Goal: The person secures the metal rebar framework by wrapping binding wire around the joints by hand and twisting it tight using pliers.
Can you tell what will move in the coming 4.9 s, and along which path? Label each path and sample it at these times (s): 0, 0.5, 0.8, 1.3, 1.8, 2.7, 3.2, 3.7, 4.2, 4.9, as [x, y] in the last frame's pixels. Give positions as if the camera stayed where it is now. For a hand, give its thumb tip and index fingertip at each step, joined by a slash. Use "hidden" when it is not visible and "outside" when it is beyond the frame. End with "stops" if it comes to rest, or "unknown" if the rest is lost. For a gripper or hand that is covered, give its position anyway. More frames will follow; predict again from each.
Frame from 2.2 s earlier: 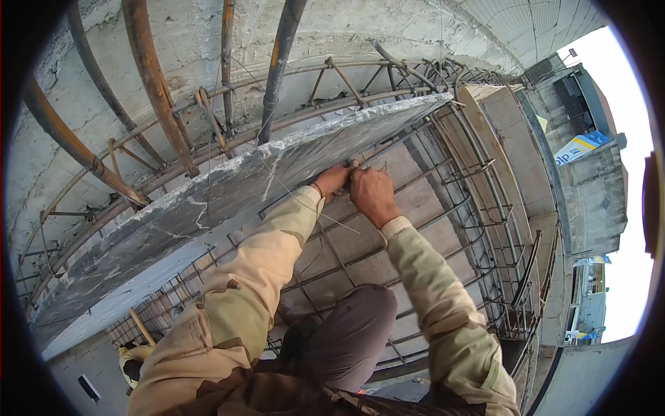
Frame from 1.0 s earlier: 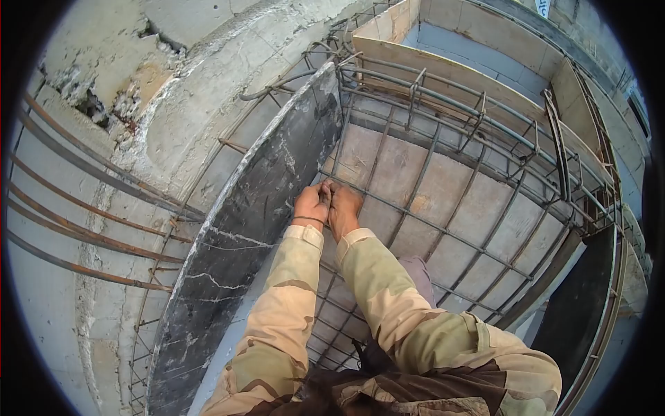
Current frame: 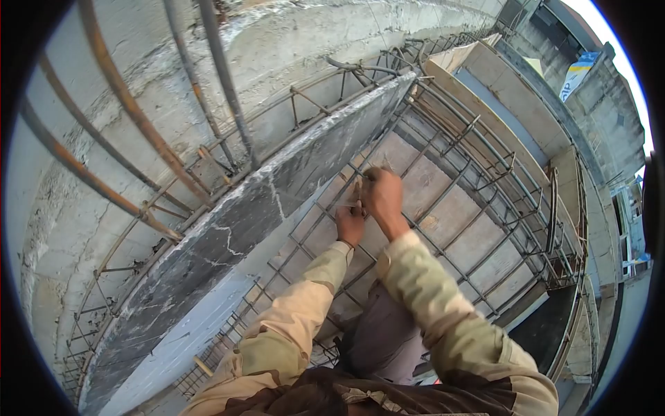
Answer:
steel tying pliers: [553, 208] [553, 208] [553, 208] [553, 208] [553, 208] [556, 201] [567, 199] [340, 220] [338, 209] [356, 197]
thin binding wire: [359, 198] [359, 203] [357, 206] [365, 203] [353, 196] [347, 226] [335, 217] [345, 206] [361, 207] [359, 207]
left hand: [359, 202]/[363, 203] [369, 205]/[371, 208] [377, 209]/[373, 200] [367, 205]/[370, 208] [351, 198]/[358, 195] [352, 221]/[354, 208] [343, 213]/[343, 204] [350, 200]/[349, 190] [370, 209]/[365, 199] [370, 223]/[364, 207]
right hand: [370, 178]/[369, 173] [356, 189]/[356, 181] [345, 187]/[348, 180] [357, 182]/[352, 173] [366, 176]/[363, 164] [556, 205]/[563, 209] [561, 211]/[558, 220] [347, 211]/[334, 217] [333, 203]/[325, 201] [352, 209]/[342, 204]

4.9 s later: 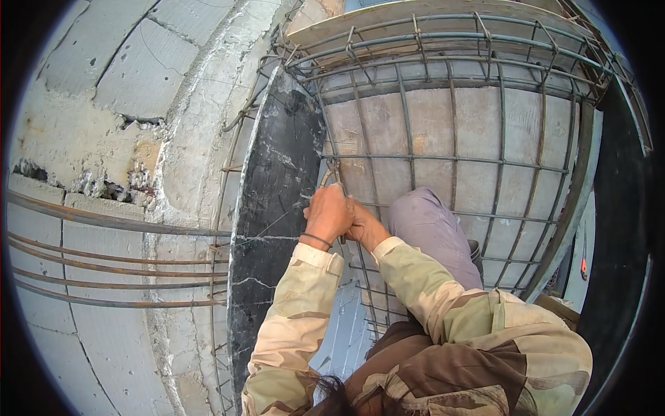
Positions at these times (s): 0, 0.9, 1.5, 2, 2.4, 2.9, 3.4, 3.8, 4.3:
steel tying pliers: [336, 182] [343, 196] [348, 174] [348, 182] [347, 145] [336, 133] [321, 136] [319, 138] [325, 129]
thin binding wire: [330, 193] [330, 204] [339, 176] [329, 176] [350, 142] [339, 138] [323, 142] [327, 141] [332, 138]
left hand: [347, 198]/[339, 188] [322, 178]/[345, 185] [342, 166]/[353, 172] [323, 161]/[320, 166] [338, 137]/[344, 138] [328, 130]/[328, 136] [310, 143]/[309, 140] [310, 133]/[308, 134] [316, 132]/[312, 132]
right hand: [333, 197]/[324, 199] [331, 196]/[331, 199] [334, 205]/[339, 202] [325, 178]/[318, 190] [305, 175]/[319, 167] [305, 162]/[299, 143] [284, 153]/[302, 151] [298, 160]/[281, 154] [292, 145]/[292, 134]

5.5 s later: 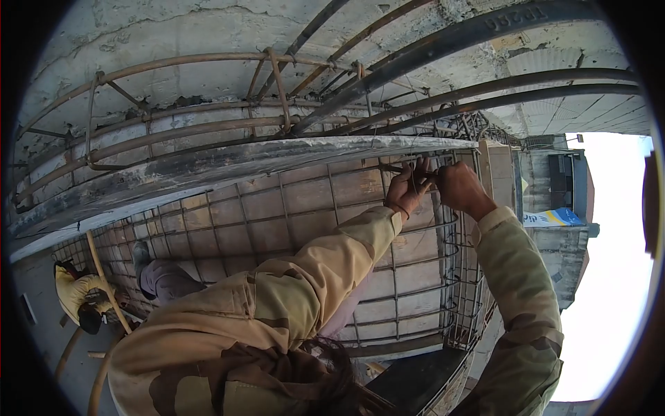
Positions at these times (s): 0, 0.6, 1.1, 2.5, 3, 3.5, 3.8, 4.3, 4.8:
steel tying pliers: [418, 174] [416, 171] [415, 192] [442, 249] [412, 263] [430, 242] [473, 217] [489, 218] [468, 283]
thin binding wire: [412, 181] [410, 180] [410, 195] [427, 277] [392, 321] [369, 327] [375, 382] [351, 362] [402, 337]
left hand: [406, 164]/[415, 160] [409, 161]/[417, 162] [418, 184]/[420, 187] [464, 249]/[463, 247] [460, 232]/[455, 248] [496, 210]/[494, 229] [519, 213]/[502, 220] [530, 214]/[515, 217] [502, 283]/[488, 278]
right hand: [440, 181]/[440, 180] [439, 178]/[436, 170] [431, 209]/[432, 209] [390, 325]/[400, 322] [372, 321]/[366, 317] [360, 336]/[357, 334] [381, 377]/[370, 373] [355, 355]/[353, 355] [395, 346]/[403, 333]

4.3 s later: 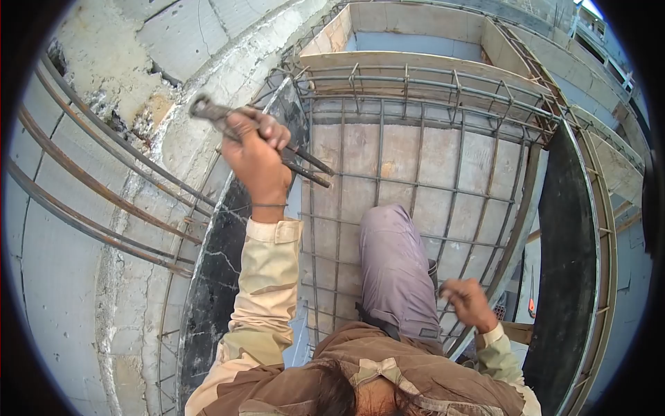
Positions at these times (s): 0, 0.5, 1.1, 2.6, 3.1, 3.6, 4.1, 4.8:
steel tying pliers: [264, 141] [341, 166] [401, 222] [505, 88] stops
thin binding wire: [445, 302] [430, 244] [318, 196] [376, 226] [330, 243] [301, 286] [320, 279] [314, 239]
left hand: [235, 110]/[257, 113] [331, 127]/[351, 130] [307, 175]/[323, 189] [371, 225]/[378, 240] [316, 268]/[330, 276] [293, 319]/[290, 307] [320, 285]/[328, 291] [308, 236]/[307, 231]
right hand: [441, 293]/[439, 295] [431, 261]/[429, 239] [414, 254]/[413, 239] [376, 231]/[374, 223] [353, 189]/[347, 197] [308, 252]/[306, 258] [319, 270]/[315, 269] [323, 231]/[323, 235]

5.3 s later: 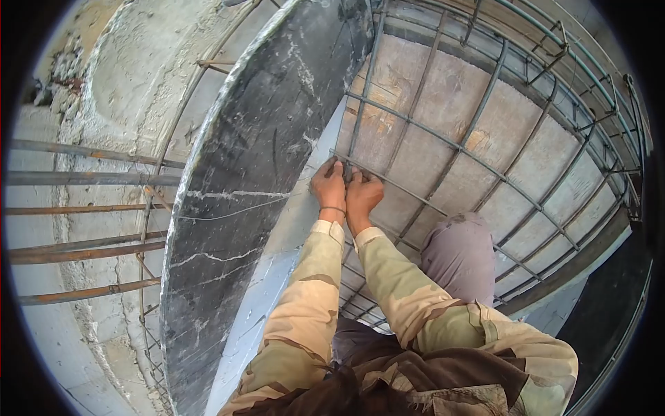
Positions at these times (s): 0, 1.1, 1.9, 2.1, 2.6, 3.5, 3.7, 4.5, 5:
thin binding wire: [347, 172] [344, 176] [358, 174] [365, 165] [357, 163] [346, 159] [345, 157] [351, 158] [358, 157]
left hand: [337, 163]/[335, 157] [331, 167]/[336, 166] [358, 158]/[346, 152] [353, 154]/[331, 158] [349, 169]/[336, 167] [350, 154]/[345, 159] [354, 152]/[347, 159] [354, 155]/[346, 162] [357, 150]/[349, 161]
right hand: [355, 170]/[356, 170] [351, 172]/[350, 173] [357, 183]/[359, 177] [372, 168]/[376, 160] [360, 159]/[359, 154] [352, 146]/[362, 137] [351, 150]/[369, 133] [360, 143]/[360, 133] [370, 149]/[370, 141]

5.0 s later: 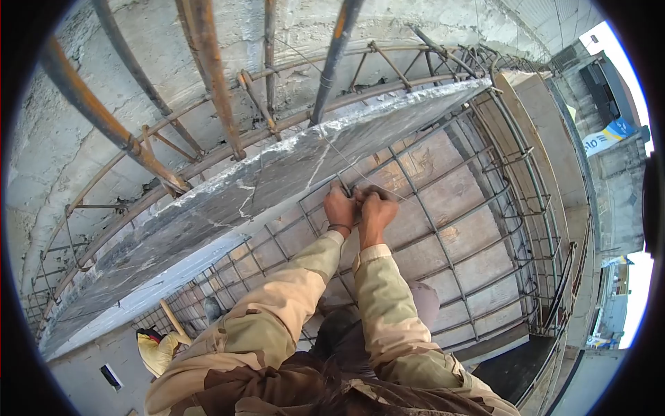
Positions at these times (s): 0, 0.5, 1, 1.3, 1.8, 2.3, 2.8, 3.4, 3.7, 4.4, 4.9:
left hand: [358, 188]/[345, 192] [363, 190]/[342, 190] [345, 196]/[336, 184] [347, 195]/[338, 183] [353, 187]/[342, 186] [347, 190]/[343, 187] [350, 190]/[343, 187] [353, 180]/[351, 169] [352, 173]/[350, 171] [359, 173]/[346, 178] [346, 169]/[346, 171]
right hand: [372, 194]/[373, 188] [370, 191]/[370, 188] [371, 191]/[381, 180] [373, 193]/[379, 182] [362, 189]/[366, 187] [356, 194]/[354, 192] [368, 192]/[369, 191] [365, 190]/[367, 187] [363, 188]/[364, 188] [362, 190]/[362, 192] [366, 188]/[370, 187]

